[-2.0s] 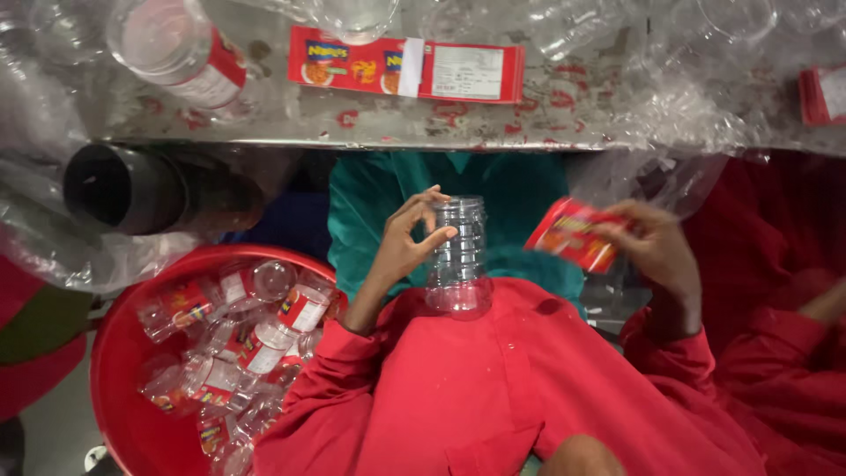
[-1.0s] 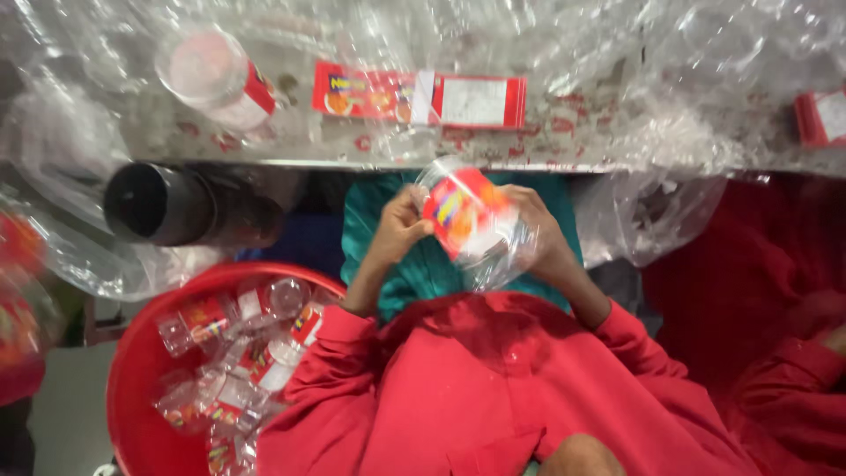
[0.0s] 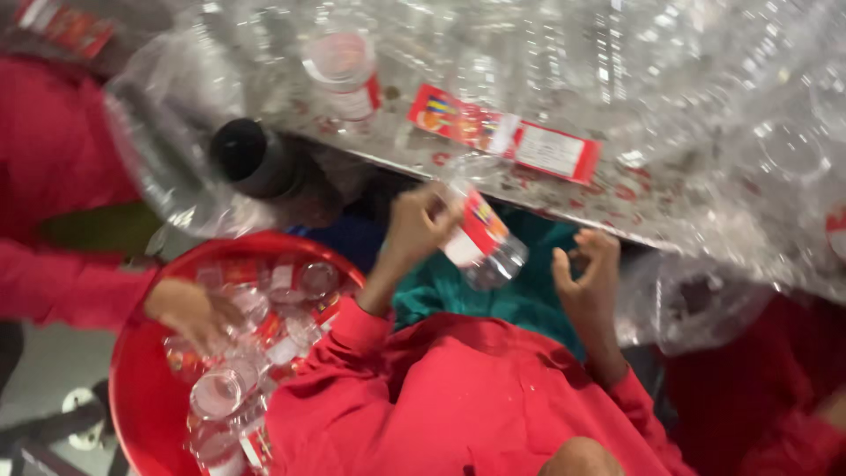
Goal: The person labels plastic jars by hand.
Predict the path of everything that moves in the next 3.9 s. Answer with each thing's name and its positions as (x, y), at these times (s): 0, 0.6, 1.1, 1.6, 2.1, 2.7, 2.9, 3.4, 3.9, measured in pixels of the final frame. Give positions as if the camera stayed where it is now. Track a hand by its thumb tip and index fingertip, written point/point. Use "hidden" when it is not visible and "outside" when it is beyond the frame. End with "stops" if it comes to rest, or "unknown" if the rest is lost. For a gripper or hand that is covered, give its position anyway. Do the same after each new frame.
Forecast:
clear plastic jar: (476, 235) (263, 260) (225, 379) hidden hidden hidden hidden hidden hidden
red Nibbles label: (473, 230) (256, 256) (223, 384) hidden hidden hidden hidden hidden hidden
clear jar with red label: (345, 77) (300, 180) (179, 325) hidden hidden hidden hidden hidden hidden
red Nibbles label: hidden hidden hidden (505, 142) (505, 149) (672, 244) outside (562, 295) (575, 280)
left hand: (460, 208)/(453, 200) (243, 212)/(244, 197) (196, 336)/(187, 327) (579, 201)/(597, 168) (562, 190)/(565, 184) (663, 314)/(679, 308) (619, 365)/(627, 360) (562, 280)/(553, 278) (552, 263)/(557, 258)
right hand: (556, 251)/(581, 237) (548, 269)/(551, 258) (532, 268)/(535, 255) (569, 307)/(574, 296) (576, 279)/(581, 270) (586, 219)/(605, 201) (592, 217)/(611, 196) (571, 284)/(575, 274) (650, 269)/(647, 263)

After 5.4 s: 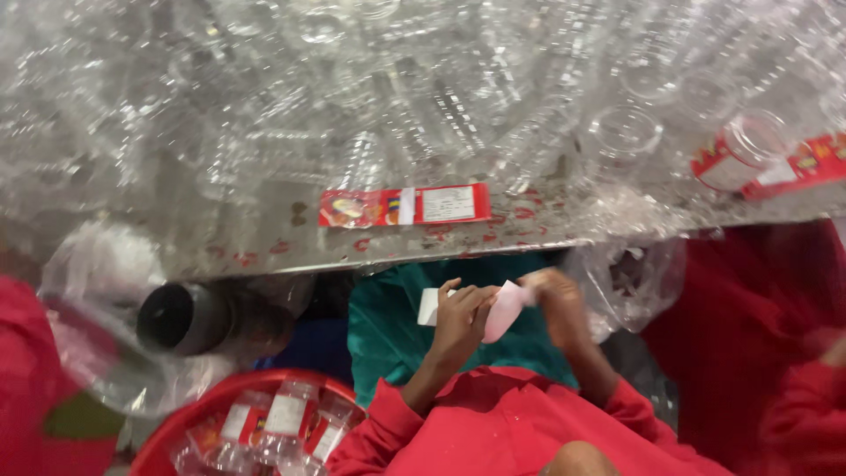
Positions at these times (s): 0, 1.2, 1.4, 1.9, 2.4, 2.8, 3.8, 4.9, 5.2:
red Nibbles label: (486, 308) (535, 290) (532, 283) (532, 284) (543, 278) (561, 250) (491, 339) (455, 279) (331, 341)
clear plastic jar: hidden (277, 180) (277, 180) (277, 180) (331, 146) (448, 321) (465, 341) (447, 280) (329, 347)
left hand: (492, 299)/(498, 292) (313, 312)/(297, 233) (315, 384)/(283, 286) outside/(292, 346) (371, 169)/(337, 110) (463, 321)/(407, 258) (450, 348)/(432, 346) (442, 294)/(440, 284) (298, 323)/(298, 329)
right hand: (538, 283)/(529, 282) (568, 278)/(566, 276) (568, 276)/(567, 274) (568, 275)/(566, 269) (576, 266)/(572, 261) (593, 250)/(595, 243) (499, 321)/(501, 313) (464, 291)/(473, 272) (483, 287)/(487, 259)

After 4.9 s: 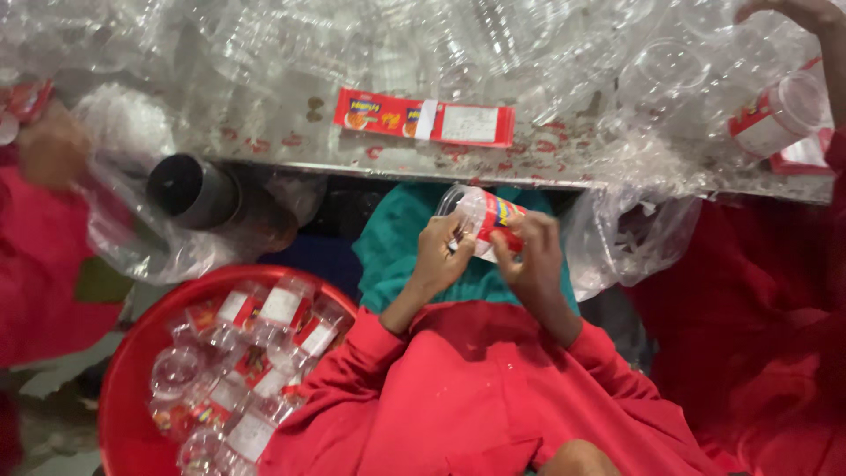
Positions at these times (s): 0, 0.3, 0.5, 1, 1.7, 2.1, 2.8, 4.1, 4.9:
red Nibbles label: (492, 222) (340, 255) (253, 347) hidden hidden hidden hidden hidden hidden
clear plastic jar: (486, 222) (342, 259) (255, 350) hidden hidden hidden hidden hidden hidden
red Nibbles label: hidden hidden hidden (433, 109) (433, 109) (435, 120) (563, 273) (521, 257) (476, 275)
left hand: (470, 234)/(470, 224) (312, 228)/(310, 234) (252, 287)/(223, 286) (507, 147)/(525, 90) (497, 135)/(492, 129) (488, 139)/(482, 137) (512, 244)/(514, 233) (501, 237)/(507, 229) (493, 233)/(499, 210)
right hand: (495, 237)/(512, 220) (514, 238)/(529, 210) (529, 231)/(533, 215) (527, 252)/(528, 242) (503, 174)/(508, 153) (512, 159)/(523, 137) (531, 171)/(528, 157) (553, 223)/(546, 227) (511, 247)/(513, 245)

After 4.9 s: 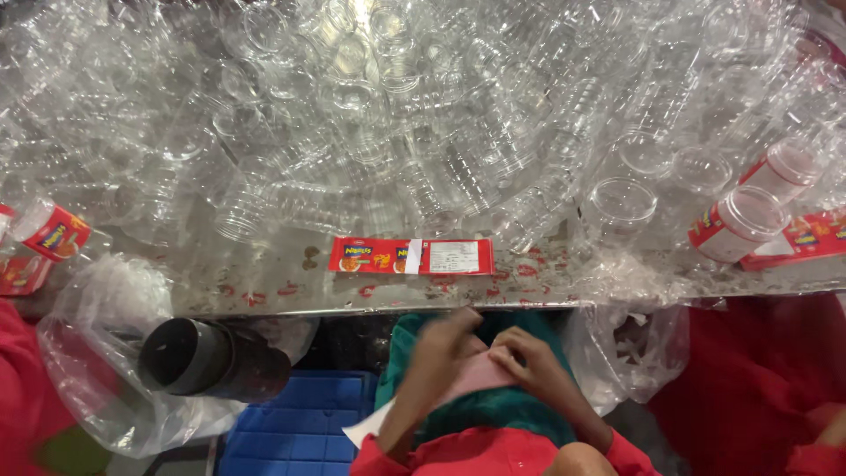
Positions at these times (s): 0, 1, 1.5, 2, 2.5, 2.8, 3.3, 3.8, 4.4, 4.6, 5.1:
red Nibbles label: (456, 383) (490, 342) (578, 355) (670, 386) (530, 399) (523, 398) (506, 347) (505, 329) (394, 326) (307, 260) (257, 257)
clear plastic jar: (617, 216) (617, 216) (617, 216) (570, 316) (496, 395) (500, 401) (517, 352) (507, 331) (397, 327) (292, 258) (247, 247)
left hand: (472, 346)/(473, 323) (495, 342)/(500, 339) (580, 333)/(592, 348) (561, 319)/(561, 286) (484, 403)/(470, 393) (482, 399)/(469, 394) (483, 364)/(477, 353) (476, 350)/(476, 347) (366, 324)/(358, 334) (300, 256)/(294, 256) (445, 282)/(442, 241)
right hand: (494, 356)/(496, 355) (612, 325)/(610, 323) (590, 363)/(593, 343) (691, 387)/(691, 386) (535, 396)/(534, 391) (538, 391)/(541, 386) (516, 372)/(534, 329) (510, 362)/(509, 354) (498, 340)/(506, 319) (487, 344)/(486, 328) (452, 287)/(452, 238)

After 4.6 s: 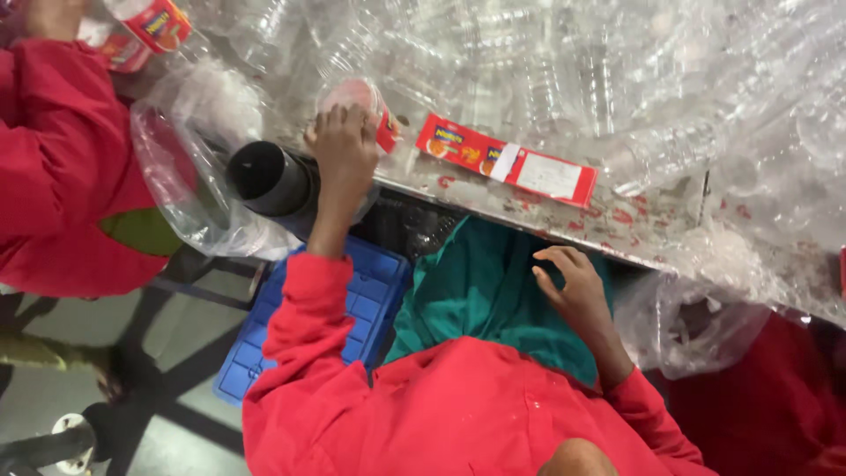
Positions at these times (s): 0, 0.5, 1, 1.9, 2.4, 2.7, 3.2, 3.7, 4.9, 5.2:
red Nibbles label: (377, 126) (325, 104) stops
clear plastic jar: (362, 119) (316, 90) stops
red Nibbles label: hidden hidden hidden (481, 155) (485, 156) (607, 256) (551, 282) (529, 293) (514, 284) (503, 288)
left hand: (371, 119)/(365, 117) (510, 193)/(521, 148) (509, 204)/(522, 144) (541, 201)/(571, 155) (535, 159)/(533, 155) (619, 279)/(627, 273) (550, 258)/(543, 257) (545, 266)/(551, 261) (555, 273)/(558, 270) (552, 274)/(552, 273)
right hand: (537, 268)/(542, 252) (516, 200)/(534, 148) (516, 206)/(532, 153) (597, 227)/(602, 196) (543, 209)/(552, 192) (537, 203)/(546, 179) (559, 262)/(561, 244) (551, 264)/(557, 255) (565, 279)/(571, 270) (561, 288)/(566, 271)

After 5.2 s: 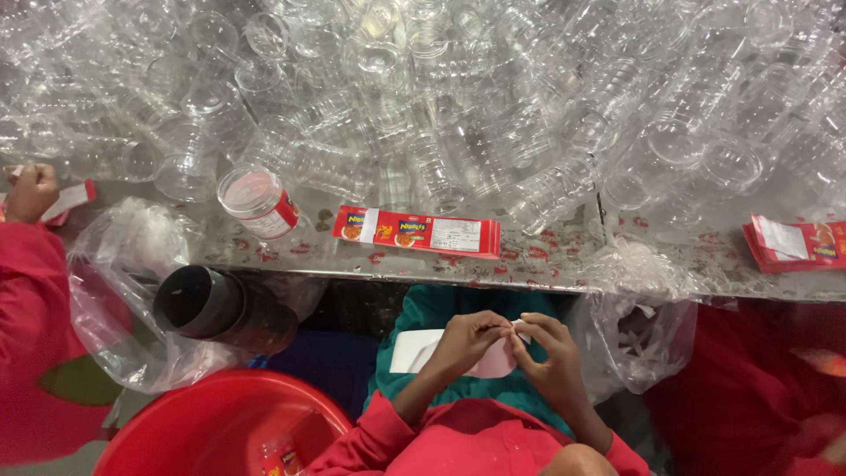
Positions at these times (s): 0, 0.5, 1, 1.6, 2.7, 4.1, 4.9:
red Nibbles label: (460, 353) (460, 333) (497, 341) (567, 327) (495, 366) (449, 270) (381, 299)
clear plastic jar: hidden hidden (391, 149) (391, 149) (469, 345) (449, 267) (379, 302)
left hand: (507, 330)/(507, 329) (495, 317)/(500, 314) (504, 301)/(509, 310) (436, 154)/(387, 131) (462, 363)/(453, 359) (433, 285)/(425, 282) (363, 264)/(356, 255)
right hand: (517, 341)/(516, 324) (637, 316)/(624, 319) (558, 338)/(553, 299) (598, 324)/(596, 316) (506, 364)/(511, 358) (458, 310)/(460, 297) (483, 295)/(497, 271)

